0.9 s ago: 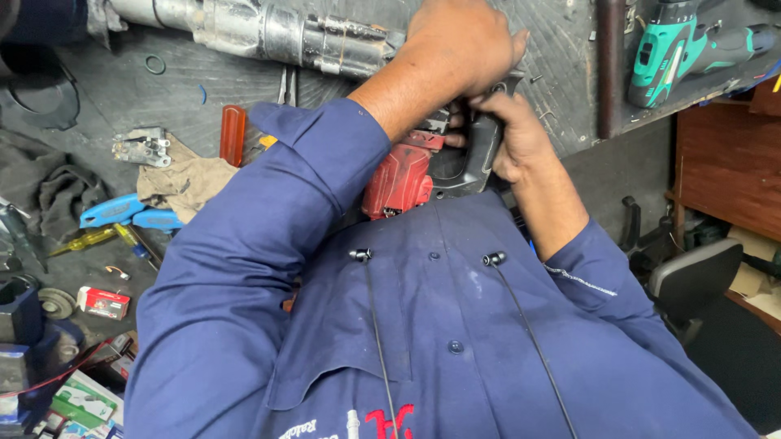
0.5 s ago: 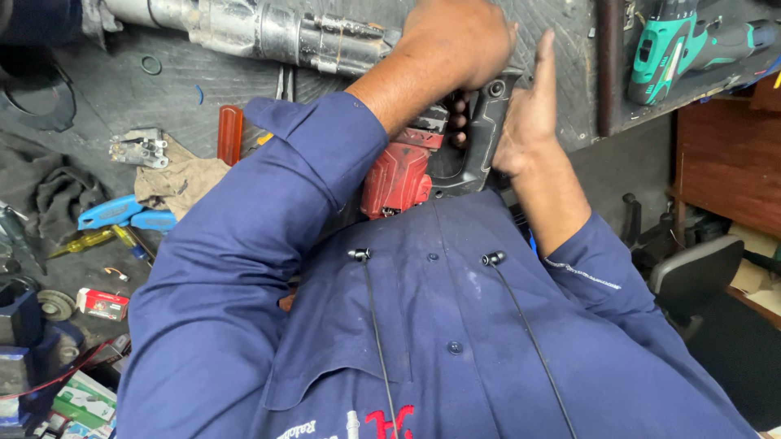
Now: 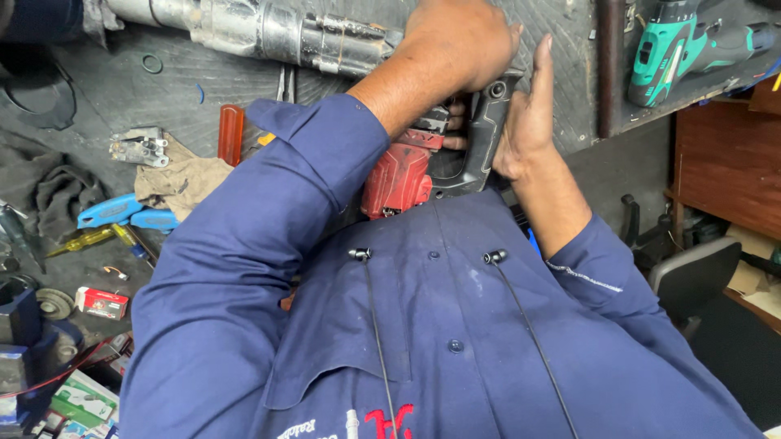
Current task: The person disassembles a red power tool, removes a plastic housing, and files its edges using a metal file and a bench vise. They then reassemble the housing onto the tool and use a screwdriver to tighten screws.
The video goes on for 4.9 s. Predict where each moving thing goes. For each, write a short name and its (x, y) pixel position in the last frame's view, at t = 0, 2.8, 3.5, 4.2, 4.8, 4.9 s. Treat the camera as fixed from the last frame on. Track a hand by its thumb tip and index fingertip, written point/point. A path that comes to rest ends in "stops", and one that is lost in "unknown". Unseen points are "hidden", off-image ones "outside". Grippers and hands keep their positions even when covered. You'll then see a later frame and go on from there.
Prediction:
red and silver power tool: (405, 128) (390, 30) (403, 22) (402, 49) stops
gray plastic handle housing: (487, 132) (487, 101) (498, 79) (503, 191) (554, 114) (563, 98)
right hand: (558, 40)/(459, 89) (495, 8)/outside outside (528, 185)/(608, 199) (575, 105)/(622, 56) (589, 91)/(632, 41)

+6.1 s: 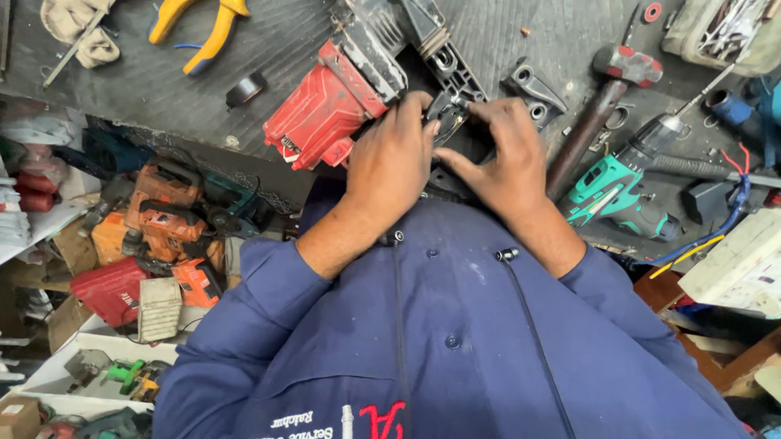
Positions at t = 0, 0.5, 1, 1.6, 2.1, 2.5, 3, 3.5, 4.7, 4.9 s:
red and silver power tool: (366, 59) (367, 67) (367, 67) (371, 48) (393, 35) stops
gray plastic handle housing: (527, 104) (527, 104) (527, 104) (513, 143) (532, 146) (553, 239) (513, 268) (545, 290) (706, 182) (740, 222)
black and white trigger switch: (445, 116) (439, 165) (443, 168) (443, 107) (459, 96) stops
left hand: (434, 127)/(425, 107) (415, 186)/(413, 169) (419, 180)/(415, 138) (438, 154)/(439, 117) (452, 171)/(470, 142) (482, 225)/(506, 158) (458, 243)/(499, 173) (492, 272)/(546, 220) (645, 178)/(704, 150) (644, 236)/(686, 240)
right hand: (438, 153)/(470, 103) (455, 188)/(460, 182) (461, 172)/(475, 165) (508, 130)/(526, 113) (497, 118)/(565, 57) (530, 184)/(544, 148) (509, 245)/(543, 200) (545, 261)/(590, 235) (627, 236)/(644, 225) (612, 252)/(618, 246)

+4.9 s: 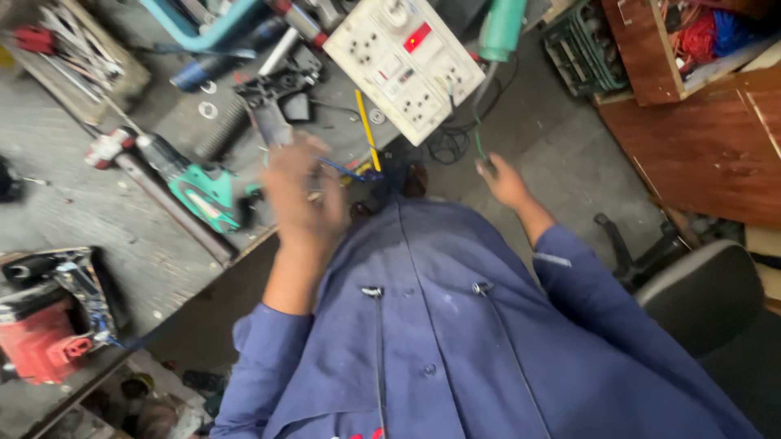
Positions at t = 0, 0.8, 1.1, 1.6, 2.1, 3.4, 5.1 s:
gray plastic handle housing: (269, 116) (269, 116) (269, 116) (295, 104) (256, 169) (151, 220) (92, 373)
green cord: (482, 146) (513, 178) (529, 222) hidden hidden hidden hidden
left hand: (332, 172)/(327, 151) (465, 245)/(466, 245) (420, 192)/(419, 177) (308, 99)/(266, 70) (251, 174)/(246, 140) (213, 226)/(185, 174) (157, 342)/(90, 332)
right hand: (461, 154)/(468, 141) (483, 240)/(478, 193) (464, 219)/(455, 221) (438, 171)/(433, 158) (314, 153)/(310, 131) (209, 174)/(212, 140) (180, 85)/(187, 49)

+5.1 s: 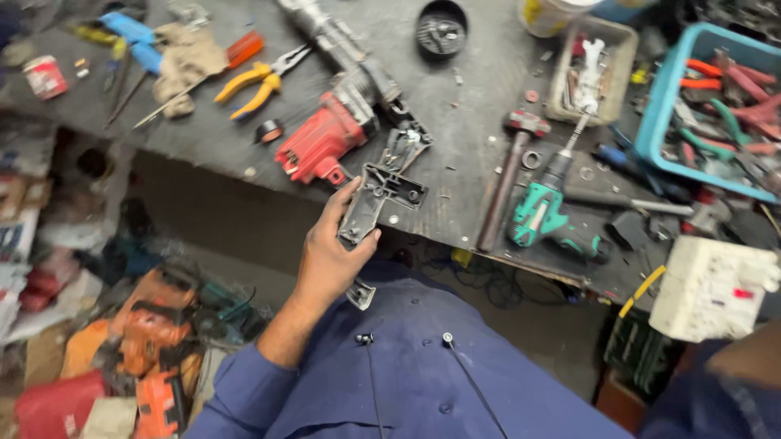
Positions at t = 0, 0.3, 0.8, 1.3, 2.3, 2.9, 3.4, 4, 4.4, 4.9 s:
gray plastic handle housing: (364, 217) (351, 204) (200, 195) (25, 151) (103, 130) (17, 103) (4, 99) (9, 101) outside outside
metal file: hidden (466, 231) (198, 217) (39, 183) outside outside outside outside outside outside
left hand: (377, 235)/(356, 179) (361, 222)/(343, 177) (180, 209)/(215, 190) outside/(13, 133) outside outside outside outside outside outside
right hand: (683, 193)/(699, 183) (469, 265)/(470, 258) (256, 237)/(256, 220) (90, 151)/(82, 159) (95, 175)/(114, 166) (103, 103)/(64, 96) (95, 98)/(65, 107) (98, 98)/(77, 111) (55, 94)/(37, 110) (10, 91)/outside

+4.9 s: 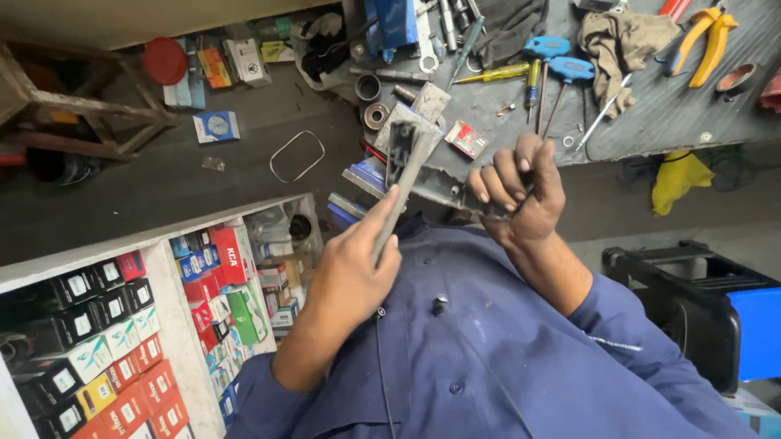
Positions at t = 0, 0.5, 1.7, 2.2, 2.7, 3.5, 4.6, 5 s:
gray plastic handle housing: (439, 187) (410, 227) (406, 222) (399, 219) (407, 221) (411, 221) (409, 224) (409, 228)
metal file: (403, 189) (353, 226) (373, 252) (335, 234) (295, 215) (373, 219) (371, 226) (368, 232)
steel vise handle: hidden hidden (371, 233) (348, 218) (312, 193) (307, 205) stops
left hand: (395, 237)/(391, 183) (347, 271)/(334, 223) (392, 252)/(408, 238) (352, 217)/(351, 202) (280, 212)/(298, 185) (364, 256)/(365, 229) (366, 259)/(364, 231) (360, 273)/(348, 234)
right hand: (553, 145)/(525, 172) (476, 247)/(463, 248) (434, 245)/(440, 235) (429, 245)/(435, 231) (433, 245)/(441, 232) (440, 241)/(456, 231) (440, 244)/(457, 238) (429, 278)/(454, 282)

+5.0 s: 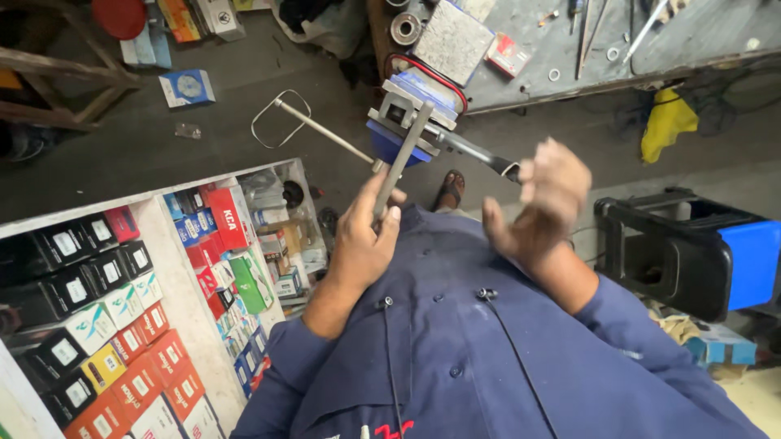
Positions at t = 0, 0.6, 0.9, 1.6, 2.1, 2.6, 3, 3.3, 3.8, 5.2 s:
metal file: (403, 159) (416, 143) (424, 128) (423, 130) (412, 158) (411, 169) (413, 171) (416, 168) (416, 169) (408, 160)
left hand: (393, 206)/(381, 160) (388, 226)/(389, 232) (395, 215)/(398, 207) (397, 194)/(398, 218) (400, 194)/(402, 217) (396, 209)/(397, 230) (396, 208)/(395, 228) (398, 210)/(396, 231) (390, 218)/(396, 235) (389, 216)/(387, 189)
right hand: (480, 200)/(511, 200) (355, 221)/(376, 206) (371, 209)/(367, 193) (509, 197)/(522, 180) (507, 181)/(507, 190) (512, 179)/(500, 186) (522, 173)/(502, 181) (529, 174)/(505, 184) (536, 153)/(510, 176) (528, 153)/(503, 179)

